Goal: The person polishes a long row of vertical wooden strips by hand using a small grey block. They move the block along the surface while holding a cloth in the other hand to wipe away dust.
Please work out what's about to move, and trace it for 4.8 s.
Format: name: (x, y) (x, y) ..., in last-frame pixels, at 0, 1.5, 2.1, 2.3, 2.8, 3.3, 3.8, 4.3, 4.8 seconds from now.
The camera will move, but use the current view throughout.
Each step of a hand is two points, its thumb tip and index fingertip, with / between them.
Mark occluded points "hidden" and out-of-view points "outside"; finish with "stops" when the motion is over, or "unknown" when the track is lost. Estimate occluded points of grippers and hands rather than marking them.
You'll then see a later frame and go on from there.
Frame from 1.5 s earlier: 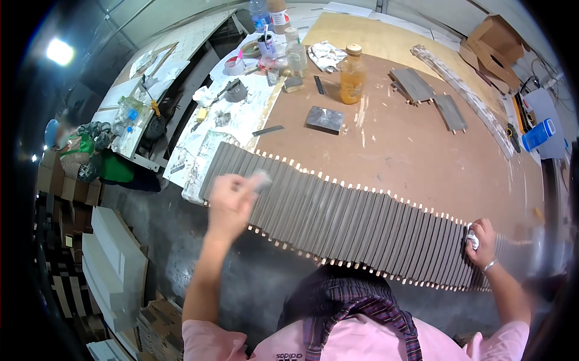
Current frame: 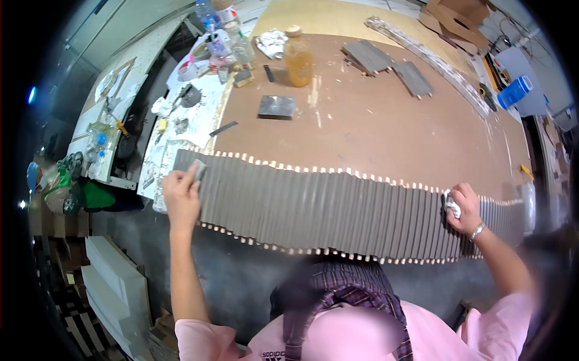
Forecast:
small grey sanding block: (197, 170) (326, 171) (325, 202) (244, 218) (262, 226) (344, 196) (364, 186) (268, 182) (331, 213)
crumpled white wiping cloth: (452, 207) (439, 204) (440, 204) stops
left hand: (198, 186)/(201, 166) (323, 187)/(329, 167) (296, 214)/(299, 194) (255, 231)/(257, 210) (264, 240)/(257, 221) (331, 216)/(346, 198) (348, 195)/(361, 178) (274, 197)/(277, 180) (329, 233)/(344, 214)
right hand: (448, 210)/(452, 197) (436, 208)/(442, 198) stops

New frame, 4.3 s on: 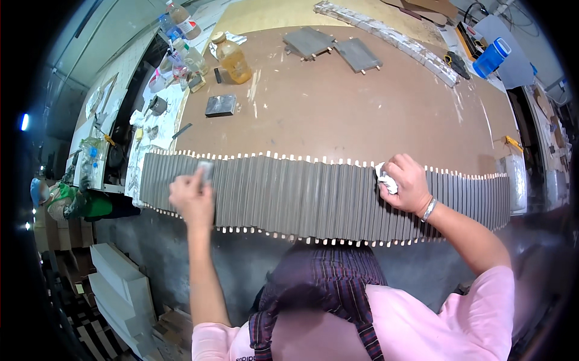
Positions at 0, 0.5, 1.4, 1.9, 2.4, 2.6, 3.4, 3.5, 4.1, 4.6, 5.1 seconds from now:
small grey sanding block: (204, 172) (252, 194) (243, 217) (264, 229) (276, 242) (283, 229) (247, 208) (224, 205) (193, 188) (194, 183) (193, 207)
left hand: (212, 185)/(211, 170) (255, 214)/(261, 195) (243, 230)/(253, 215) (252, 246)/(270, 233) (267, 250)/(278, 235) (274, 244)/(279, 225) (227, 223)/(224, 206) (216, 220)/(212, 204) (201, 197)/(194, 183) (193, 192)/(186, 174) (193, 217)/(184, 200)

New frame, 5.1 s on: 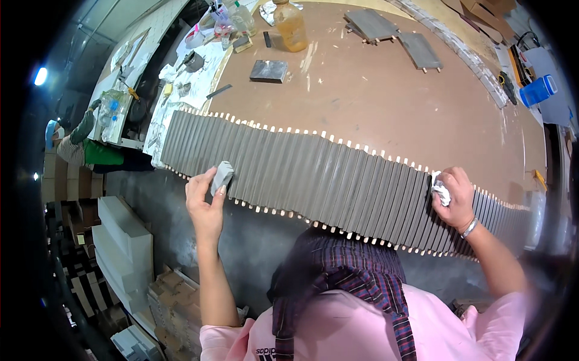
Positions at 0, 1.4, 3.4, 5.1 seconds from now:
small grey sanding block: (222, 178) (248, 186) (239, 198) (239, 198)
crumpled white wiping cloth: (441, 191) (443, 192) (430, 174) (435, 183)
left hand: (221, 189)/(215, 169) (239, 198)/(242, 176) unknown
right hand: (436, 194)/(440, 180) (438, 194)/(442, 179) (425, 179)/(432, 167) (431, 186)/(438, 176)

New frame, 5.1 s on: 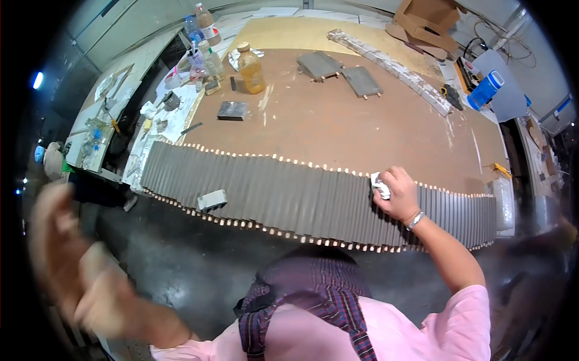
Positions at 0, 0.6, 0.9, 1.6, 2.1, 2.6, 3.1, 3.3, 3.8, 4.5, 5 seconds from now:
small grey sanding block: (212, 200) (232, 191) (192, 185) (199, 154) (210, 176) (205, 158) (203, 151) (188, 149) (190, 143) (167, 187) (183, 194)
crumpled white wiping cloth: (381, 187) (383, 187) (384, 189) (388, 192) (392, 195) (391, 194) stops
left hand: (86, 247)/(52, 201) (229, 204)/(224, 194) (193, 198)/(189, 192) (197, 167)/(199, 156) (206, 186)/(216, 176) (201, 170)/(211, 163) (199, 161)/(208, 149) (185, 158)/(189, 146) (189, 155)/(192, 139) (168, 202)/(171, 187) (185, 207)/(189, 193)
right hand: (379, 191)/(383, 180) (380, 191)/(384, 180) (380, 193)/(384, 182) (387, 198)/(388, 184) stops

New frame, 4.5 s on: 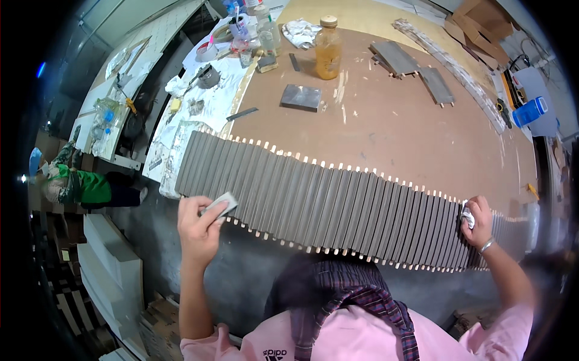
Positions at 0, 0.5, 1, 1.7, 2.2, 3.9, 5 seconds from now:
small grey sanding block: (220, 205) (249, 216) (266, 221) (282, 224) (256, 171) (228, 140) (193, 207)
left hand: (218, 222)/(225, 203) (247, 230)/(256, 214) (260, 235)/(270, 219) (275, 237)/(287, 219) (256, 185)/(255, 169) (216, 149)/(219, 133) (190, 219)/(191, 203)

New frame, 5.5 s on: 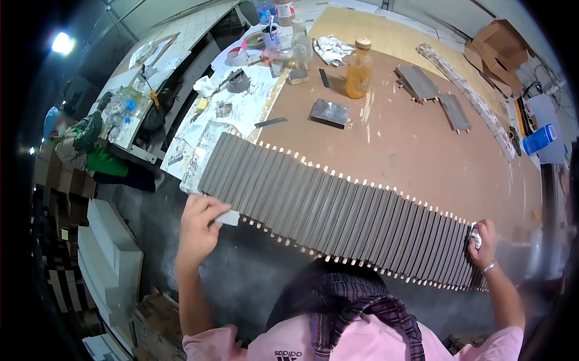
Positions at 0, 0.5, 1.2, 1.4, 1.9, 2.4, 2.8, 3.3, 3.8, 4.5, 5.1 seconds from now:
small grey sanding block: (225, 217) (232, 205) (232, 214) (232, 209) (418, 241) (450, 300) (440, 337) (505, 291) (539, 239) (525, 213) (528, 243)
crumpled white wiping cloth: (475, 236) (475, 236) (471, 236) (462, 230) (468, 244) (454, 326) (454, 347) (502, 313) (520, 285) (523, 265) (525, 266)
left hand: (218, 224)/(228, 208) (224, 217)/(228, 197) (224, 226)/(222, 199) (226, 217)/(239, 198) (413, 250)/(418, 233) (450, 303)/(450, 290) (431, 340)/(433, 327) (502, 300)/(496, 293) (520, 288)/(521, 272) (522, 265)/(525, 253) (525, 261)/(526, 249)
right hand: (470, 240)/(476, 227) (471, 239)/(477, 227) (466, 239)/(473, 231) (459, 235)/(466, 228) (465, 252)/(471, 241) (456, 315)/(450, 290) (450, 346)/(442, 342) (505, 302)/(501, 295) (537, 248)/(536, 238) (523, 222)/(522, 215) (528, 254)/(525, 241)

